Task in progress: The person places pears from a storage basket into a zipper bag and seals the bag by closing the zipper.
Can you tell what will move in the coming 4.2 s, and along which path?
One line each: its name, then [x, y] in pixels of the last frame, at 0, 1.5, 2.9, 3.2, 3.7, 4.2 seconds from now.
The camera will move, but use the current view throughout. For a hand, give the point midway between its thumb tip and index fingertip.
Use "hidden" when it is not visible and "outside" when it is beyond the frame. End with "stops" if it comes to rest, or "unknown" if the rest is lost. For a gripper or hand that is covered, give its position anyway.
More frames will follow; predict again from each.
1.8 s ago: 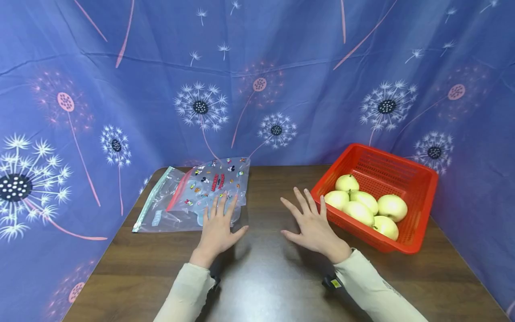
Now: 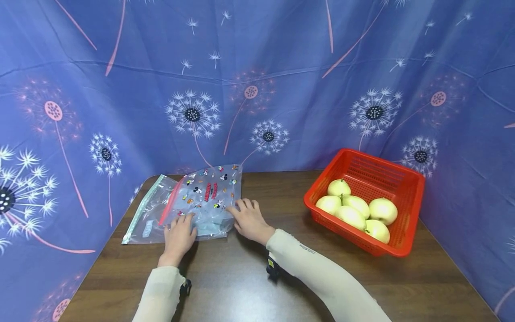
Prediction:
clear cartoon-print bag with red zipper: [203, 197] [223, 190] [251, 199] [254, 202] [257, 199] [257, 198]
left hand: [197, 223] [197, 201] [201, 195] [214, 191] [224, 185] [245, 183]
right hand: [234, 216] [259, 189] [296, 195] [293, 196] [283, 193] [263, 190]

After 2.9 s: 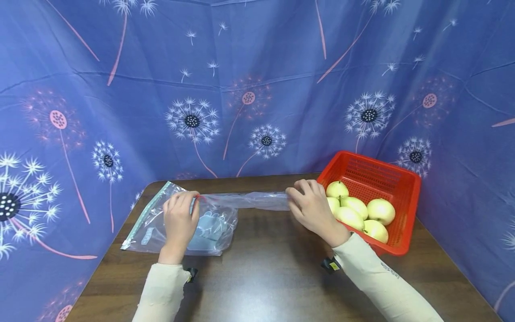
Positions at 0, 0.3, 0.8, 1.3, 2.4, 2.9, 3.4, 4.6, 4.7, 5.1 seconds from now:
clear cartoon-print bag with red zipper: [249, 200] [253, 202] [255, 200] [255, 198] [259, 216] stops
left hand: [201, 197] [213, 194] [223, 187] [243, 183] [239, 202] [245, 213] [246, 206] [247, 200] [244, 198] [236, 193]
right hand: [293, 196] [290, 197] [281, 194] [261, 191] [270, 185] [274, 186] [279, 185] [275, 231] [279, 233] [293, 232]

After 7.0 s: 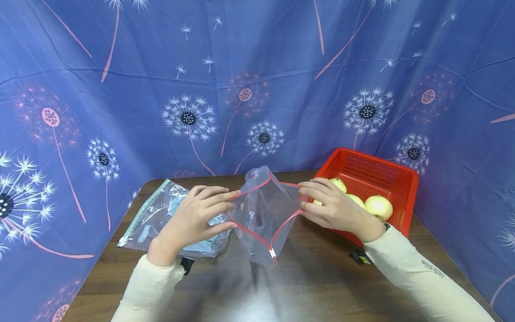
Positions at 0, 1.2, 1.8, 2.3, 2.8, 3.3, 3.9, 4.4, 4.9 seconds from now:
clear cartoon-print bag with red zipper: [262, 217] [244, 231] stops
right hand: [307, 210] [294, 233] [288, 240] [291, 235] [311, 213] [336, 203] [341, 213] stops

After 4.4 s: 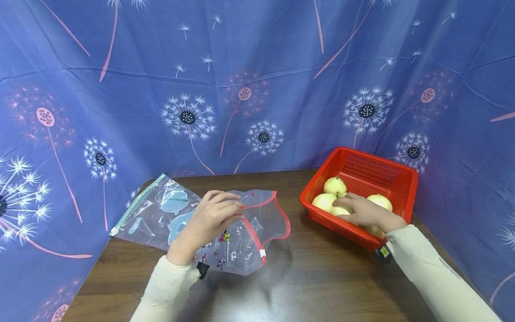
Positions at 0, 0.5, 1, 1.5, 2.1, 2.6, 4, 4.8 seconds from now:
pale yellow pear: [344, 214] [345, 211] [346, 203] [339, 199] [312, 203] [283, 216] [270, 230] [235, 236]
right hand: [341, 214] [345, 212] [346, 209] [338, 207] [314, 215] [287, 230] [279, 249] [280, 244]

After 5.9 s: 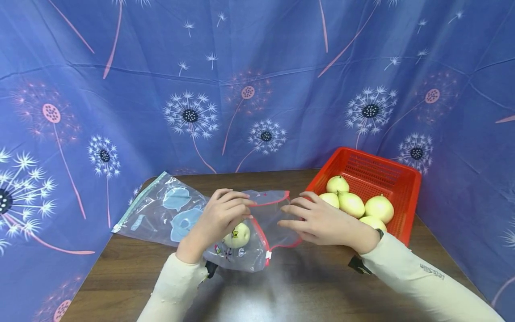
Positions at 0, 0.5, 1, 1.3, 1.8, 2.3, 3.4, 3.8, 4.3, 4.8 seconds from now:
right hand: [293, 226] [313, 209] [332, 195] [343, 193] [353, 200] [348, 191] [338, 185] stops

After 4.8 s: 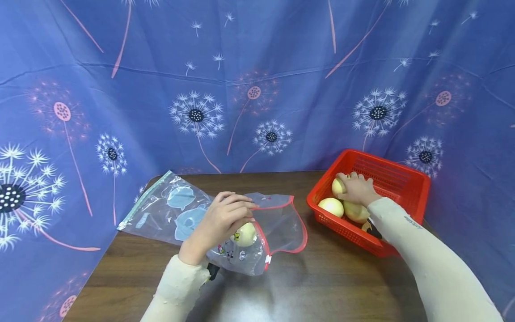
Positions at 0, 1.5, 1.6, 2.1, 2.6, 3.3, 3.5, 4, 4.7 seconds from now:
pale yellow pear: [342, 187] [342, 175] [341, 175] [329, 181] [304, 203] [282, 226] [279, 231] [280, 236] [246, 248]
right hand: [343, 186] [344, 177] [344, 177] [333, 185] [307, 212] [285, 239] [281, 243] [283, 248] [290, 247]

